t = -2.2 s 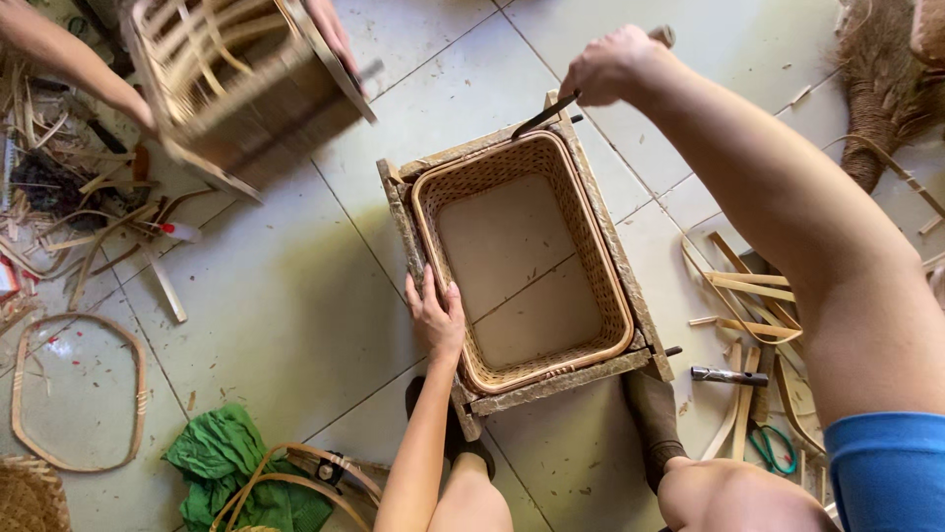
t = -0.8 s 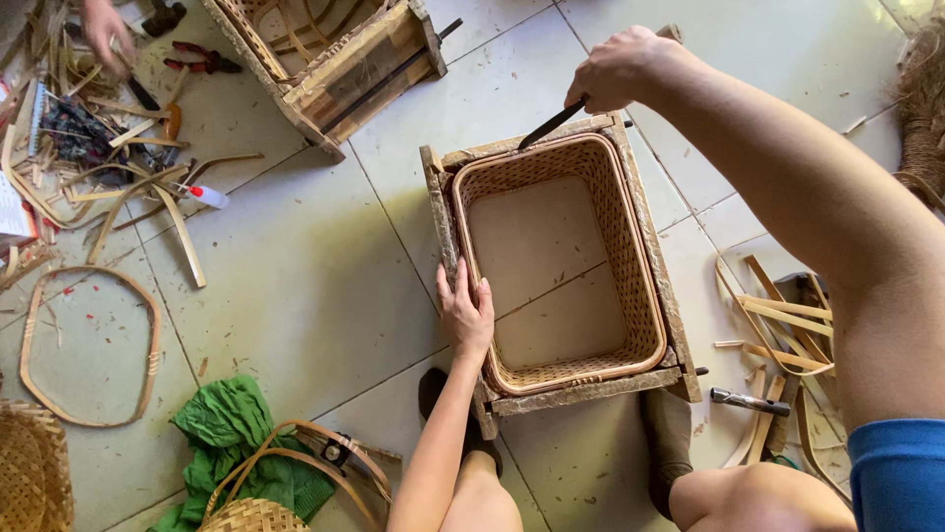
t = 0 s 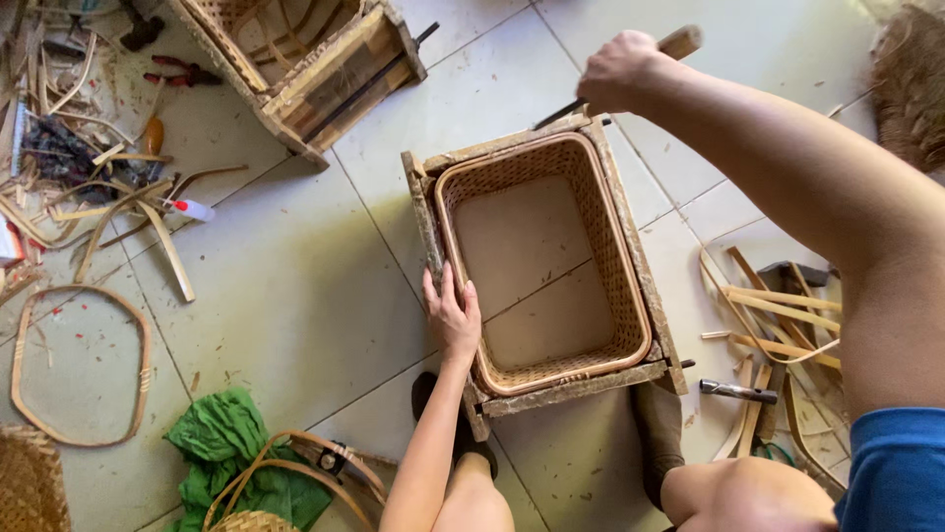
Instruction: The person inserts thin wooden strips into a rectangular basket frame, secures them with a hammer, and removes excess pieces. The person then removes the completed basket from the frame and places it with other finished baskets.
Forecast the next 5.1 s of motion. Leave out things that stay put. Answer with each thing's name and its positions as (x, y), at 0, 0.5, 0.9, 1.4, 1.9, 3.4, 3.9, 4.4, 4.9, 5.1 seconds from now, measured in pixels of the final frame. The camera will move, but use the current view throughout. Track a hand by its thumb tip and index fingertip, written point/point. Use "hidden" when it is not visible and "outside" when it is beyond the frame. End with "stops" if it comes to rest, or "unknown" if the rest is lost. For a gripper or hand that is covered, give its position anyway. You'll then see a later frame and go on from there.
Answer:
knife with dark blade and wooden handle: (616, 80) (631, 71) (639, 73) (657, 101) (643, 93) hidden (721, 305) (709, 323) stops
left hand: (469, 285)/(446, 264) (467, 283)/(444, 262) (467, 284)/(444, 262) (467, 282)/(445, 261) (465, 282)/(441, 260) (469, 280)/(445, 258) (492, 288)/(465, 259) (617, 373)/(612, 355) (602, 369)/(608, 345) (501, 336)/(451, 288)
right hand: (609, 109)/(618, 98) (634, 79)/(643, 80) (629, 79)/(637, 82) (634, 115)/(654, 115) (638, 96)/(650, 103) (646, 194)/(660, 199) (706, 293)/(701, 295) (682, 383)/(665, 349) (670, 365)/(657, 346) (664, 366)/(657, 355)

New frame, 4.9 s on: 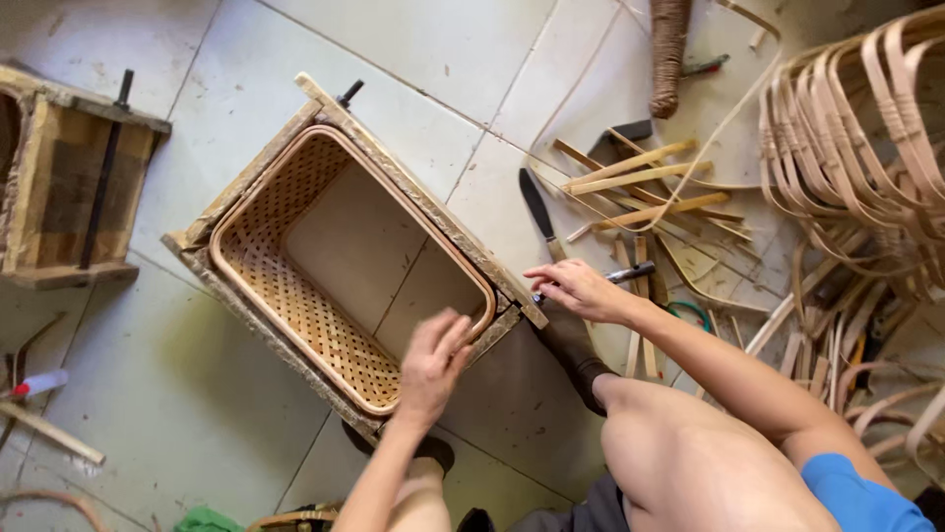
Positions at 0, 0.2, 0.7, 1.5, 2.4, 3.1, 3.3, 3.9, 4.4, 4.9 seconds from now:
knife with dark blade and wooden handle: (551, 239) (551, 239) (551, 239) (551, 239) (559, 223) (414, 392) (418, 384) (539, 222) (527, 247) (527, 247)
left hand: (461, 341)/(455, 316) (352, 360)/(276, 343) (399, 430)/(394, 420) (409, 391)/(405, 377) (387, 406)/(389, 392) (388, 398)/(386, 386) (396, 400)/(385, 389) (471, 351)/(470, 320) stops
right hand: (544, 290)/(530, 275) (543, 291)/(537, 282) (566, 309)/(543, 296) (531, 325)/(515, 267) (578, 242)/(567, 198) (491, 364)/(451, 354) (502, 339)/(456, 347) (577, 225)/(559, 200) (541, 329)/(524, 269) (548, 321)/(536, 271)

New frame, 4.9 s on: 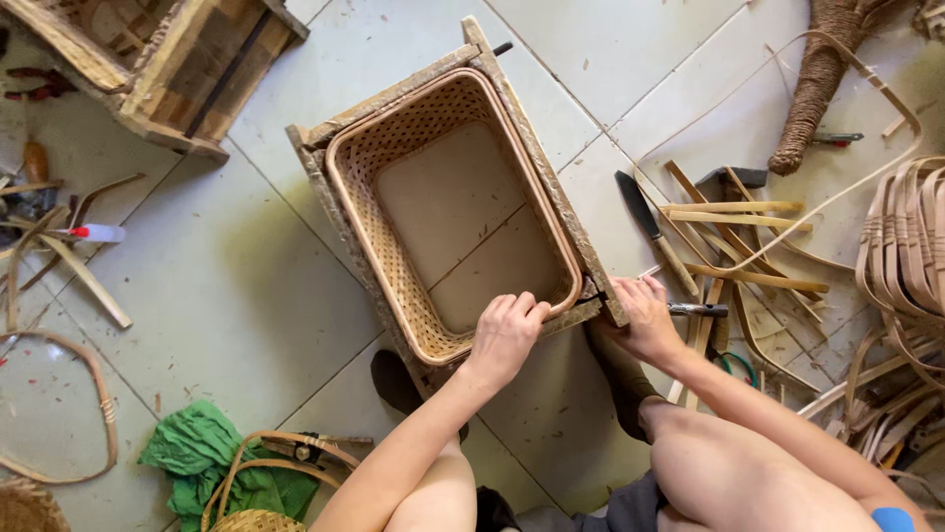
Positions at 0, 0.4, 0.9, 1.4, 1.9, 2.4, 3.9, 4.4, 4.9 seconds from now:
rectangular woven bamboo basket: (453, 216) (454, 218) (448, 217) (415, 151) (432, 98) (427, 106) hidden outside outside
left hand: (538, 325)/(542, 301) (392, 274)/(350, 236) (376, 264)/(338, 224) (323, 249)/(266, 212) (355, 256)/(346, 208) (394, 252)/(366, 208) unknown
right hand: (604, 329)/(609, 278) (553, 244)/(561, 187) (555, 228)/(544, 161) (571, 176)/(579, 75) (600, 137)/(581, 96) (581, 156)/(568, 110) unknown

